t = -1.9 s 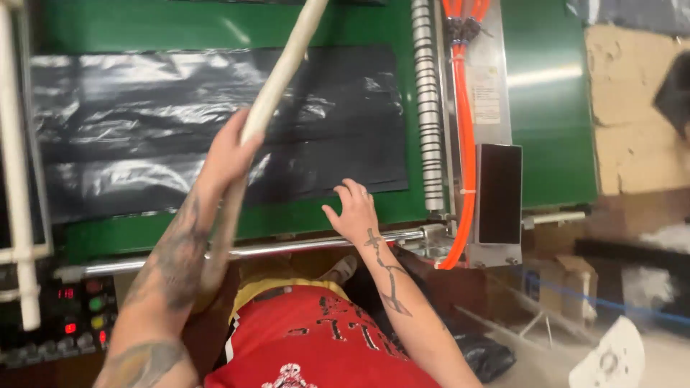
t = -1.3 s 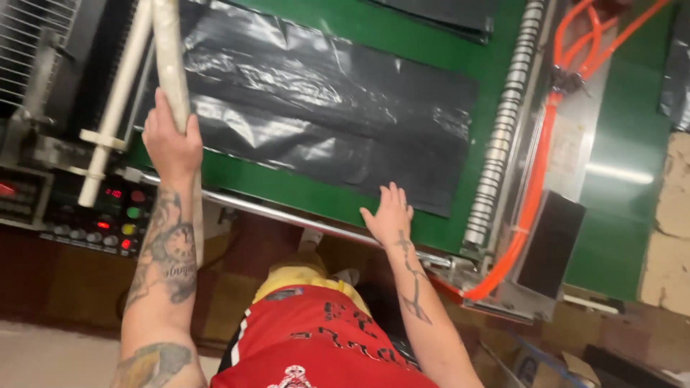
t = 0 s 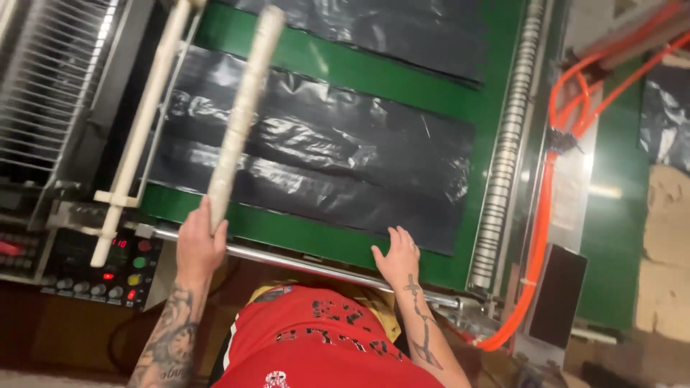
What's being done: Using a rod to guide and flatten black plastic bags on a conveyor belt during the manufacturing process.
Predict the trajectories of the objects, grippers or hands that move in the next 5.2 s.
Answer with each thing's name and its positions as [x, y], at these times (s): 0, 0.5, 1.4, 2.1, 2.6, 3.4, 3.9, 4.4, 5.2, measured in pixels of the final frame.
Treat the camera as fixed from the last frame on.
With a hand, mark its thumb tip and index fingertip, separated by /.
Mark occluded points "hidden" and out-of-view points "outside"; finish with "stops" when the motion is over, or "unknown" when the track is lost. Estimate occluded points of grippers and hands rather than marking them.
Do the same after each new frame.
long white wrapped rod: [232, 151] [185, 83] [352, 124] [286, 123] [340, 138] [344, 86] [208, 32] [437, 91] [193, 149]
left hand: [224, 222]/[207, 199] [198, 129]/[172, 100] [364, 127]/[350, 107] [293, 116]/[280, 117] [327, 70]/[373, 105] [359, 77]/[357, 49] [218, 42]/[201, 11] [444, 76]/[448, 76] [206, 205]/[176, 164]

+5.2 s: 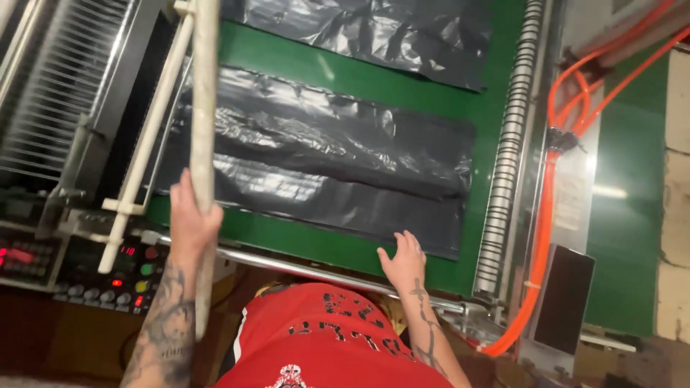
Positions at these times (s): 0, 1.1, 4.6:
long white wrapped rod: [203, 156] [405, 118] [336, 68]
left hand: [214, 210]/[186, 170] [428, 95]/[430, 88] [335, 96]/[329, 94]
right hand: [381, 250]/[396, 236] [383, 265]/[393, 260] [354, 286]/[382, 292]

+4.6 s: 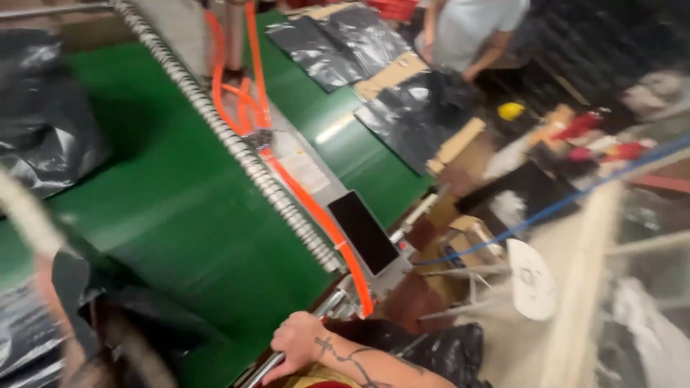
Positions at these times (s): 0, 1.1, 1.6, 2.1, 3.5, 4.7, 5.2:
long white wrapped rod: [38, 232] hidden hidden hidden outside hidden hidden

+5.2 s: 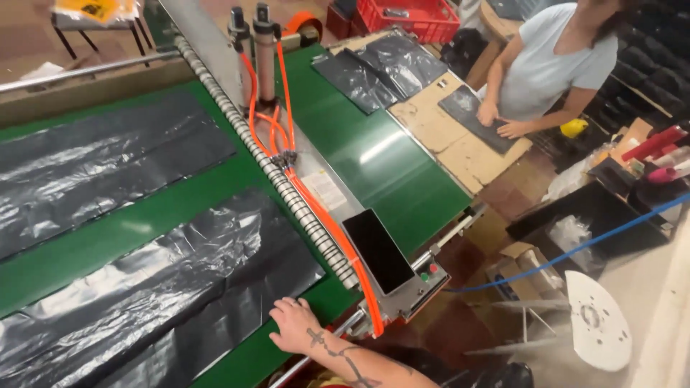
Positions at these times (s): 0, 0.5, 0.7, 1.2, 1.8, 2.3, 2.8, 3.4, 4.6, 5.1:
long white wrapped rod: hidden [206, 232] [229, 220] [45, 352] outside [236, 199] [108, 340] outside outside outside
right hand: [271, 336]/[272, 315] [271, 341]/[273, 325] [271, 347]/[271, 329] [275, 341]/[276, 313] [277, 339]/[276, 314] [279, 344]/[278, 320] [272, 336]/[272, 312] [275, 338]/[275, 311] [264, 348]/[267, 319] [271, 345]/[270, 322]

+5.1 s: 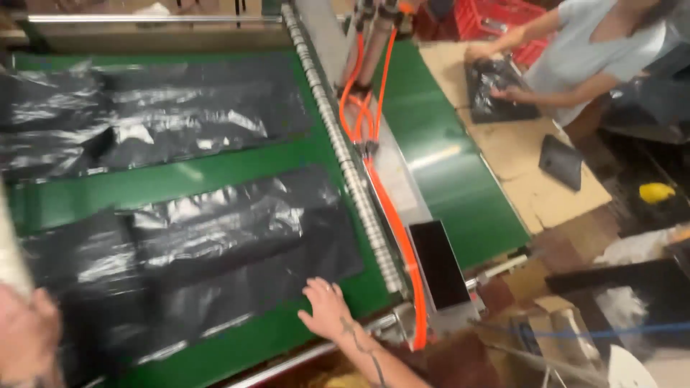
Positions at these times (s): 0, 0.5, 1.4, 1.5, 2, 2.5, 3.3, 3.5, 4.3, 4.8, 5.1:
long white wrapped rod: [11, 264] [281, 179] [33, 319] [4, 295] [243, 188] [208, 223] outside [85, 217] [173, 241] outside [21, 267]
left hand: [39, 293]/[12, 294] [287, 176]/[273, 169] [70, 353]/[19, 346] [51, 337]/outside [256, 198]/[247, 191] [213, 222]/[209, 208] [26, 303]/outside [107, 239]/[81, 233] [179, 266]/[168, 241] [50, 364]/outside [54, 291]/[23, 298]

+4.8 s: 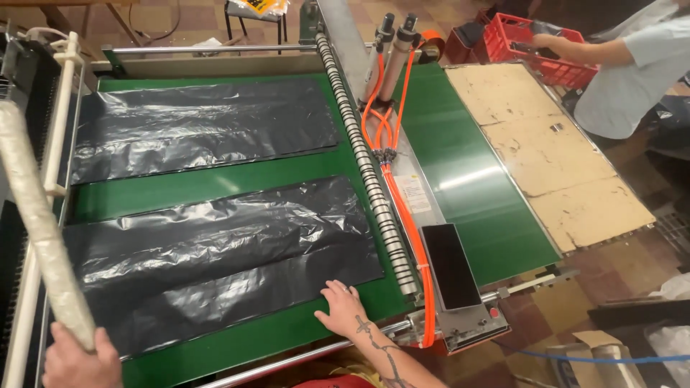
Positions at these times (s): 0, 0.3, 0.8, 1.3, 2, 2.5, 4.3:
long white wrapped rod: [59, 280] [90, 245] [322, 186] [178, 271] [109, 241] [148, 290] [146, 206]
left hand: [104, 331]/[53, 324] [113, 268]/[88, 272] [322, 199]/[318, 194] [176, 327]/[160, 301] [119, 251]/[108, 238] [157, 323]/[137, 304] [154, 217]/[138, 210]
right hand: [317, 312]/[323, 293] [318, 311]/[324, 293] [318, 312]/[323, 304] [318, 313]/[326, 290] [328, 318]/[339, 306] [356, 324]/[378, 320] outside

